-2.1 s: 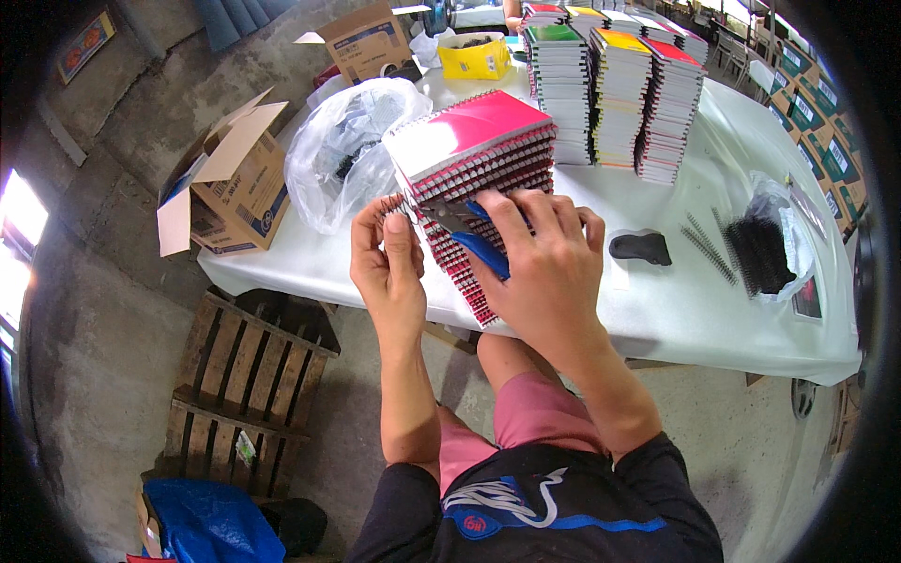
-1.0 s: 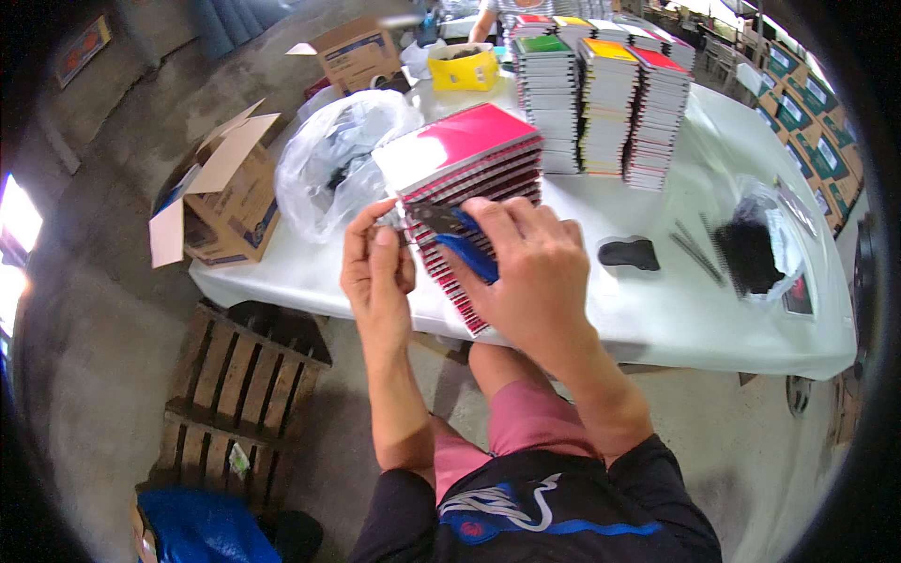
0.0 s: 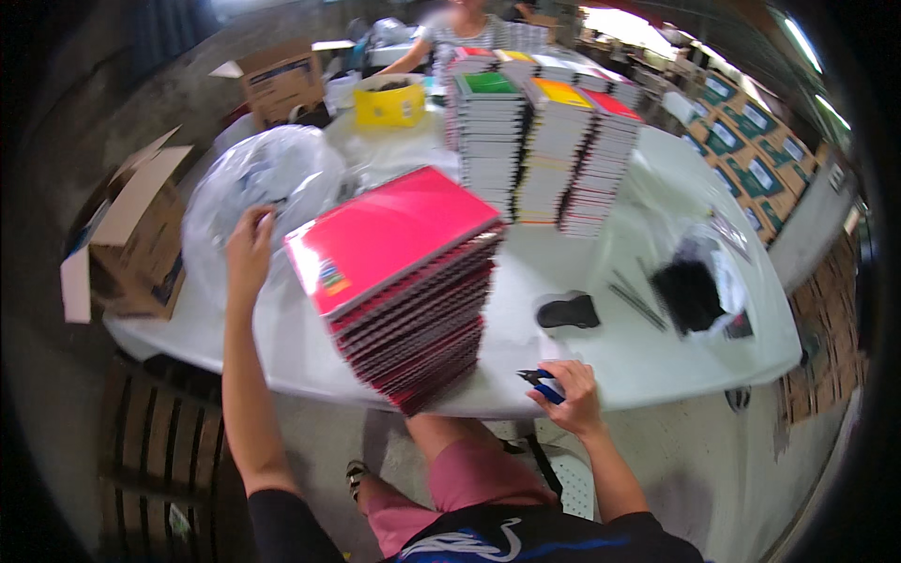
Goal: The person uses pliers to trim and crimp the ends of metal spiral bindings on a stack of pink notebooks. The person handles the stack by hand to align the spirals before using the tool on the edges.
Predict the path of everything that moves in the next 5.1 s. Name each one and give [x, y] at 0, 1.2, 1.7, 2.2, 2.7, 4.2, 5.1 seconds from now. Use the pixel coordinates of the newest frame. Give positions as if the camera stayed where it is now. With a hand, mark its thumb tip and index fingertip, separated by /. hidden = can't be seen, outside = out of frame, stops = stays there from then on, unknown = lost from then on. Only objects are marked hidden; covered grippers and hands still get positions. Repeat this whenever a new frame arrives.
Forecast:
blue-handled pliers: [543, 383] [438, 356] [403, 358] [403, 368] [398, 387] [398, 379] [398, 399]
stack of pink spiral notebooks: [405, 289] [405, 289] [420, 286] [420, 291] hidden [420, 295] [420, 302]
left hand: [266, 216]/[269, 211] [303, 293]/[350, 230] [311, 292]/[351, 241] [304, 290]/[346, 243] unknown
right hand: [531, 393]/[545, 366] [436, 381]/[431, 340] [404, 377]/[396, 334] [406, 388]/[407, 351] [406, 390]/[387, 360] [401, 395]/[397, 358] [407, 405]/[388, 376]

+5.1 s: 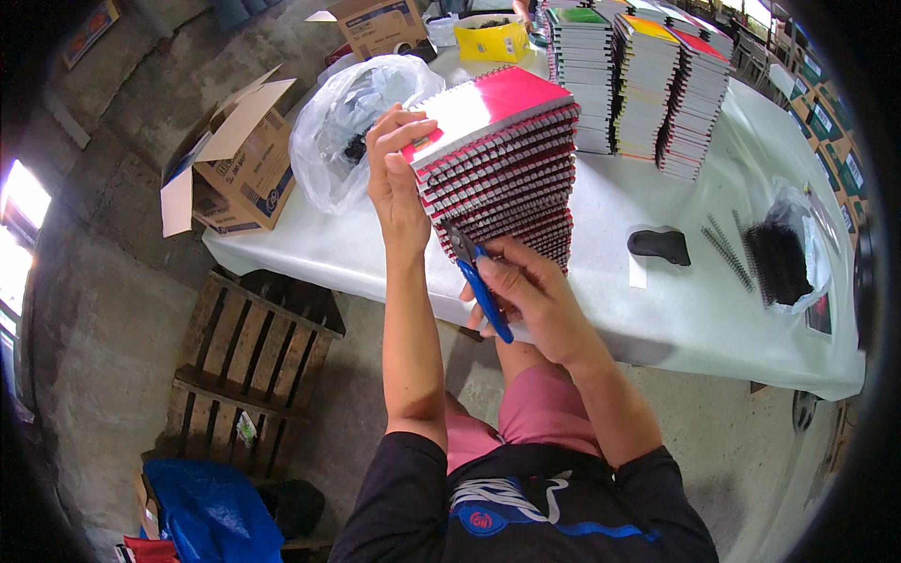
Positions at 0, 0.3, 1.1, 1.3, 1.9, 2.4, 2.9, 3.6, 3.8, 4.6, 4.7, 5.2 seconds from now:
blue-handled pliers: [473, 274] [484, 261] [482, 271] [477, 270] [483, 278] [469, 280] [470, 299] [471, 283] [472, 298] [484, 296] stops
right hand: [480, 280]/[467, 253] [481, 279]/[492, 230] [475, 289]/[491, 243] [473, 286]/[483, 242] [478, 291]/[488, 253] [463, 299]/[473, 260] [459, 301]/[462, 273] [463, 299]/[476, 265] [465, 304]/[474, 272] [474, 309]/[484, 279] [481, 307]/[495, 272] [472, 309]/[477, 283]

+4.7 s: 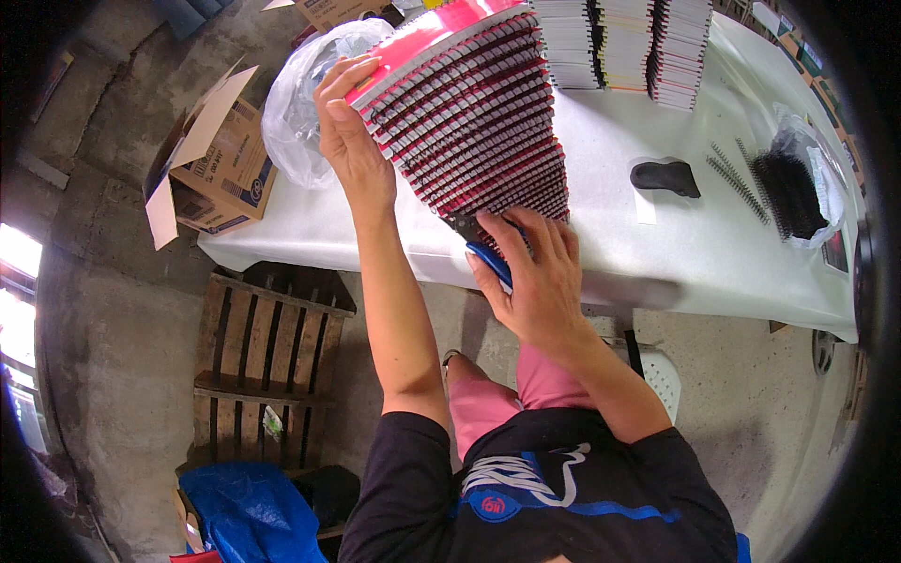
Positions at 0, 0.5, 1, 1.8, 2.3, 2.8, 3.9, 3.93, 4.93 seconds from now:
blue-handled pliers: [481, 248] [477, 245] [484, 251] [491, 252] [486, 247] [487, 251] [498, 267] [498, 267] [504, 261]
stack of pink spiral notebooks: [469, 120] [470, 124] [470, 123] [470, 125] [467, 127] [465, 134] [469, 139] stops
left hand: [329, 108]/[376, 63] [330, 109]/[380, 64] [334, 104]/[368, 63] [325, 107]/[371, 65] [323, 108]/[357, 64] [320, 106]/[343, 63] [311, 105]/[355, 66] stops
right hand: [476, 261]/[486, 221] [467, 264]/[469, 235] [483, 265]/[490, 225] [487, 268]/[494, 228] [487, 266]/[487, 230] [484, 273]/[482, 253] [488, 278]/[496, 243] [490, 277]/[499, 242] [500, 277]/[507, 239]

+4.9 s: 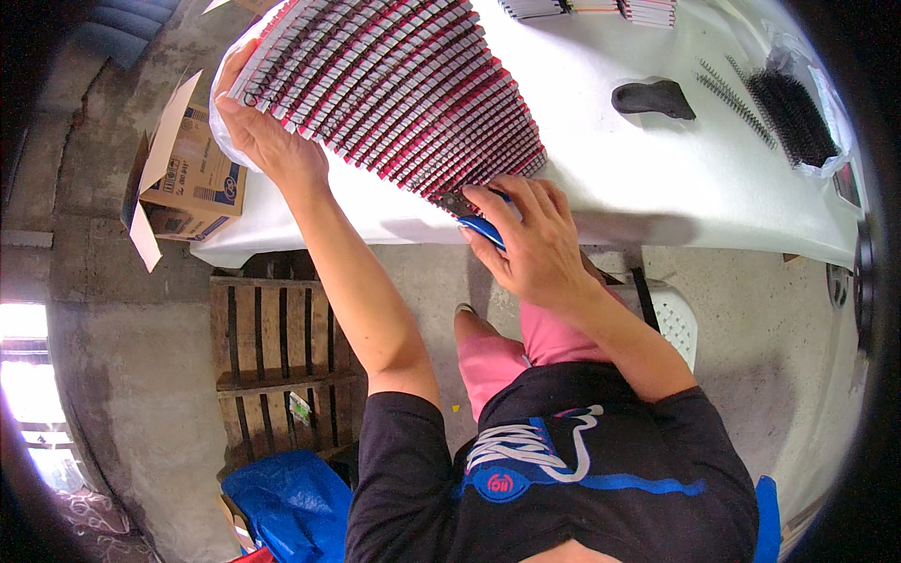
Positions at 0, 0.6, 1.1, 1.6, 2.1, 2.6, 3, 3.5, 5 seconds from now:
blue-handled pliers: [474, 217] [474, 226] [470, 224] [468, 223] [474, 232] [472, 228] [484, 234] [474, 231] [490, 250]
right hand: [473, 234]/[473, 191] [461, 243]/[461, 217] [467, 243]/[466, 208] [467, 240]/[468, 205] [464, 246]/[471, 216] [470, 246]/[471, 212] [481, 247]/[481, 210] [470, 247]/[470, 228] [480, 249]/[477, 227]

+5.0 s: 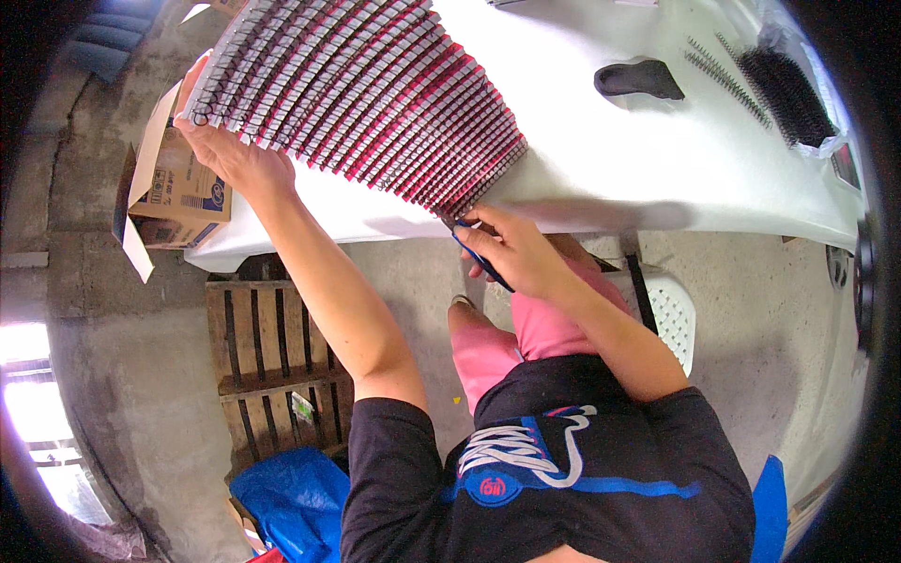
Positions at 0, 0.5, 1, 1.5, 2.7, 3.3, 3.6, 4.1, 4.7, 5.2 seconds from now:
blue-handled pliers: [472, 245] [466, 233] [474, 240] [477, 236] [477, 233] [485, 238] [483, 232] [494, 247] [640, 116] [657, 116]
stack of pink spiral notebooks: [369, 101] [362, 99] [362, 100] [364, 101] [365, 99] [358, 100] [364, 93] [359, 90] [378, 105] [513, 90]
left hand: [179, 119]/[206, 60] [180, 121]/[202, 67] [180, 121]/[203, 66] [189, 115]/[205, 65] [189, 108]/[204, 62] [179, 122]/[201, 66] [182, 114]/[203, 62] [206, 133]/[211, 87] [225, 123]/[250, 83] [437, 117]/[482, 124]
right hand: [461, 244]/[457, 222] [470, 249]/[468, 216] [472, 250]/[473, 220] [480, 251]/[477, 216] [477, 251]/[477, 231] [489, 254]/[488, 220] [489, 252]/[485, 219] [480, 256]/[485, 245] [622, 132]/[632, 99] [598, 188]/[590, 197]

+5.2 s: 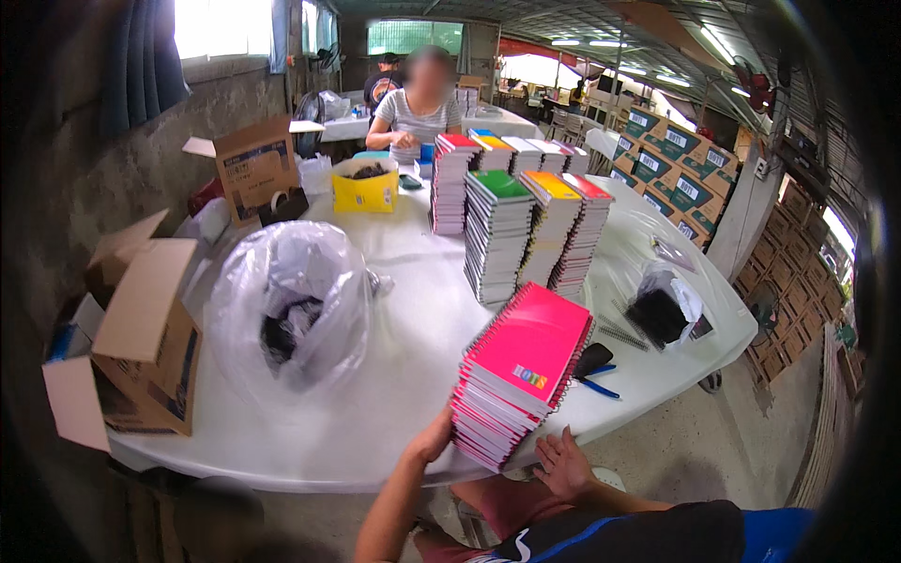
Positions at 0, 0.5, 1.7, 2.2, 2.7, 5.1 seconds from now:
stack of pink spiral notebooks: [515, 377] [501, 379] [424, 262] [431, 248] [449, 228] [449, 228]
left hand: [456, 395]/[474, 398] [445, 392]/[470, 397] [397, 277]/[418, 279] [408, 261]/[428, 265] [472, 261]/[502, 254] [434, 292]/[430, 279]
right hand: [571, 427]/[548, 435] [508, 405]/[487, 401] [447, 354]/[453, 344] [427, 377]/[426, 365] [467, 447]/[467, 437] unknown

